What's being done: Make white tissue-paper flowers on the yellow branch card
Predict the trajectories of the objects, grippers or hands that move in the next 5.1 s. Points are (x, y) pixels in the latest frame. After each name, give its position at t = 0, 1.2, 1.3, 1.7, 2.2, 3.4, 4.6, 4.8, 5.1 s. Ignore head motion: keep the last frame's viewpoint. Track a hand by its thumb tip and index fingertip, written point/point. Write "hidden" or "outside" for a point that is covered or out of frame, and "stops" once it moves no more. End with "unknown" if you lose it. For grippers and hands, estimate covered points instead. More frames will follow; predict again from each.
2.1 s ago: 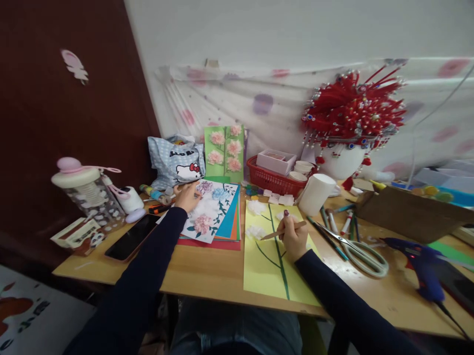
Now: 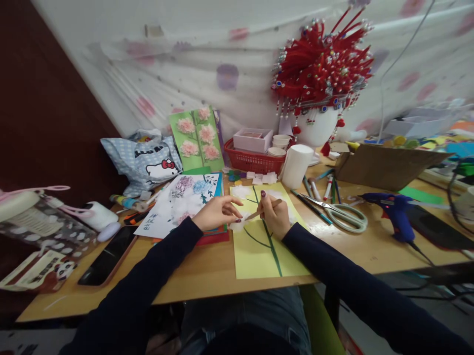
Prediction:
wooden craft stick: (261, 211) (259, 220) (256, 220) (255, 222) (246, 227) (267, 209) (262, 211) stops
left hand: (238, 221)/(241, 208) (241, 220)/(245, 212) (240, 220)/(246, 213) (237, 234)/(241, 203) (242, 245)/(242, 204) (165, 183)/(167, 186) (154, 192)/(156, 194) (152, 191)/(159, 190) (159, 194)/(167, 194)
right hand: (263, 193)/(260, 212) (258, 207)/(257, 223) (255, 208)/(255, 223) (251, 212)/(255, 225) (243, 224)/(251, 233) (273, 189)/(266, 210) (264, 191)/(263, 213) stops

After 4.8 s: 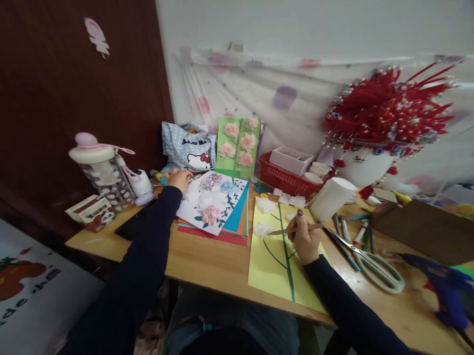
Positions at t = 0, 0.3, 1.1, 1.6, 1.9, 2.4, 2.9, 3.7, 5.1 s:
wooden craft stick: (293, 230) (292, 229) (293, 232) (300, 232) (305, 235) (307, 234) (293, 231) (296, 228) (302, 228)
left hand: (187, 176)/(192, 178) (192, 181)/(197, 183) (209, 175)/(209, 173) (261, 224)/(265, 224) (273, 233)/(276, 233) (278, 231)/(282, 229) (270, 232)/(270, 217) (261, 257)/(262, 218) (183, 193)/(182, 192)
right hand: (300, 211)/(290, 232) (299, 212)/(289, 232) (301, 212)/(291, 232) (316, 212)/(300, 233) (318, 216)/(303, 237) (323, 213)/(307, 232) (304, 211)/(290, 229) (311, 209)/(294, 226) (314, 210)/(298, 228)

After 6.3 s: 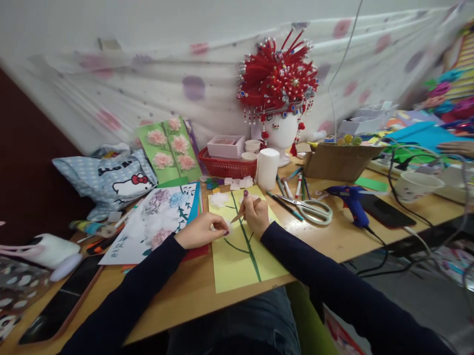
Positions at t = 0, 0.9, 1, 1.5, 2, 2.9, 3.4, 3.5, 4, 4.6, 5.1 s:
wooden craft stick: (242, 213) (237, 224) (234, 229) (230, 227) (242, 216) (243, 217) (238, 219) (237, 220) (228, 226) (242, 215) (243, 212)
left hand: (226, 232)/(228, 235) (224, 255)/(217, 210) (224, 256)/(218, 211) (224, 257)/(217, 213) (224, 257)/(217, 214) (224, 256)/(216, 214) (224, 256)/(216, 214) (224, 256)/(216, 213) (224, 256)/(217, 213) (216, 233)/(214, 206) (135, 206)/(140, 205)
right hand: (246, 193)/(241, 214) (235, 210)/(234, 227) (232, 218)/(234, 230) (229, 219)/(234, 231) (245, 196)/(241, 216) (248, 196)/(242, 218) (238, 201)/(236, 222) (237, 202)/(236, 222) (226, 217)/(229, 229) (248, 189)/(243, 211) (248, 188)/(244, 209)

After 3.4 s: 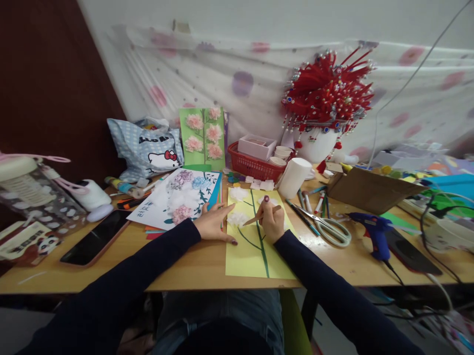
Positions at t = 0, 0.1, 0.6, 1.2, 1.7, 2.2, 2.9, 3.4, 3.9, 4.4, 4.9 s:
wooden craft stick: (260, 216) (259, 217) (251, 219) (265, 213) (266, 211) (264, 211) (265, 212) stops
left hand: (237, 245)/(235, 206) (237, 245)/(236, 206) (237, 245)/(236, 206) (236, 223)/(237, 198) (166, 179)/(169, 179) (151, 180)/(151, 177) (156, 170)/(155, 172) (182, 196)/(181, 195) (188, 183)/(181, 184) (244, 210)/(239, 213) (251, 214)/(249, 217)
right hand: (266, 199)/(257, 218) (265, 199)/(257, 219) (252, 210)/(249, 223) (278, 191)/(267, 210) (278, 190)/(268, 209) (275, 189)/(266, 209) (275, 190)/(266, 210) (272, 191)/(266, 210) (275, 191)/(265, 211) (278, 192)/(268, 211) (275, 193)/(264, 214)

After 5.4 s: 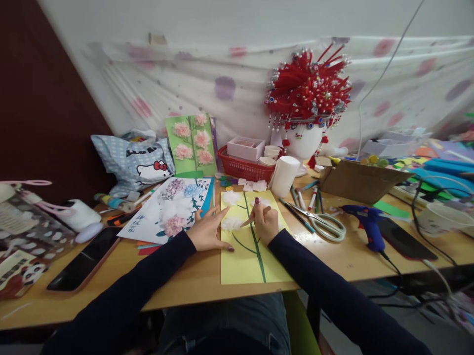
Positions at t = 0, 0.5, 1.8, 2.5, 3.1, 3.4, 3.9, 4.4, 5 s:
wooden craft stick: (253, 219) (257, 216) (259, 212) (260, 211) (258, 212) (258, 214) (256, 214) (251, 216) (254, 222)
left hand: (233, 252)/(229, 209) (234, 252)/(228, 211) (236, 254)/(229, 213) (167, 212)/(165, 209) (183, 214)/(186, 213) (186, 204)/(187, 204) (220, 223)/(217, 221) (222, 225)/(222, 227) (234, 227)/(233, 227)
right hand: (257, 201)/(251, 220) (264, 198)/(255, 217) (269, 190)/(260, 210) (270, 190)/(262, 209) (268, 191)/(261, 209) (265, 192)/(259, 212) (262, 194)/(254, 214) (254, 197)/(250, 217) (258, 203)/(252, 224)

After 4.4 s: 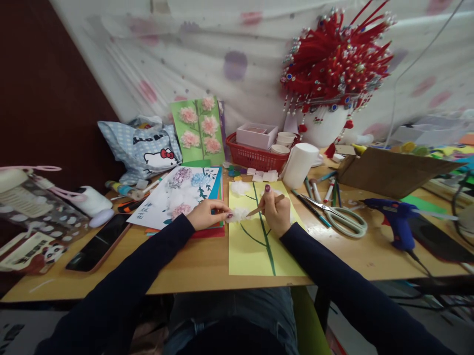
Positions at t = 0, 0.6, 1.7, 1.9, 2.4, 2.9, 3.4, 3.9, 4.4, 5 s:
wooden craft stick: (262, 207) (265, 214) (246, 219) (246, 218) (260, 210) (251, 216) (266, 206) stops
left hand: (231, 216)/(230, 217) (243, 218)/(241, 218) (239, 238)/(238, 198) (239, 239)/(238, 199) (239, 237)/(236, 199) (240, 238)/(237, 200) (211, 192)/(217, 189) (153, 198)/(150, 194) (150, 196)/(149, 195) (148, 212)/(144, 210)
right hand: (266, 187)/(260, 208) (271, 193)/(262, 215) (246, 214)/(248, 225) (247, 209)/(247, 221) (265, 193)/(257, 213) (250, 205)/(248, 219) (276, 184)/(265, 207) (275, 182)/(265, 205) (273, 182)/(265, 205) (271, 182)/(264, 205)

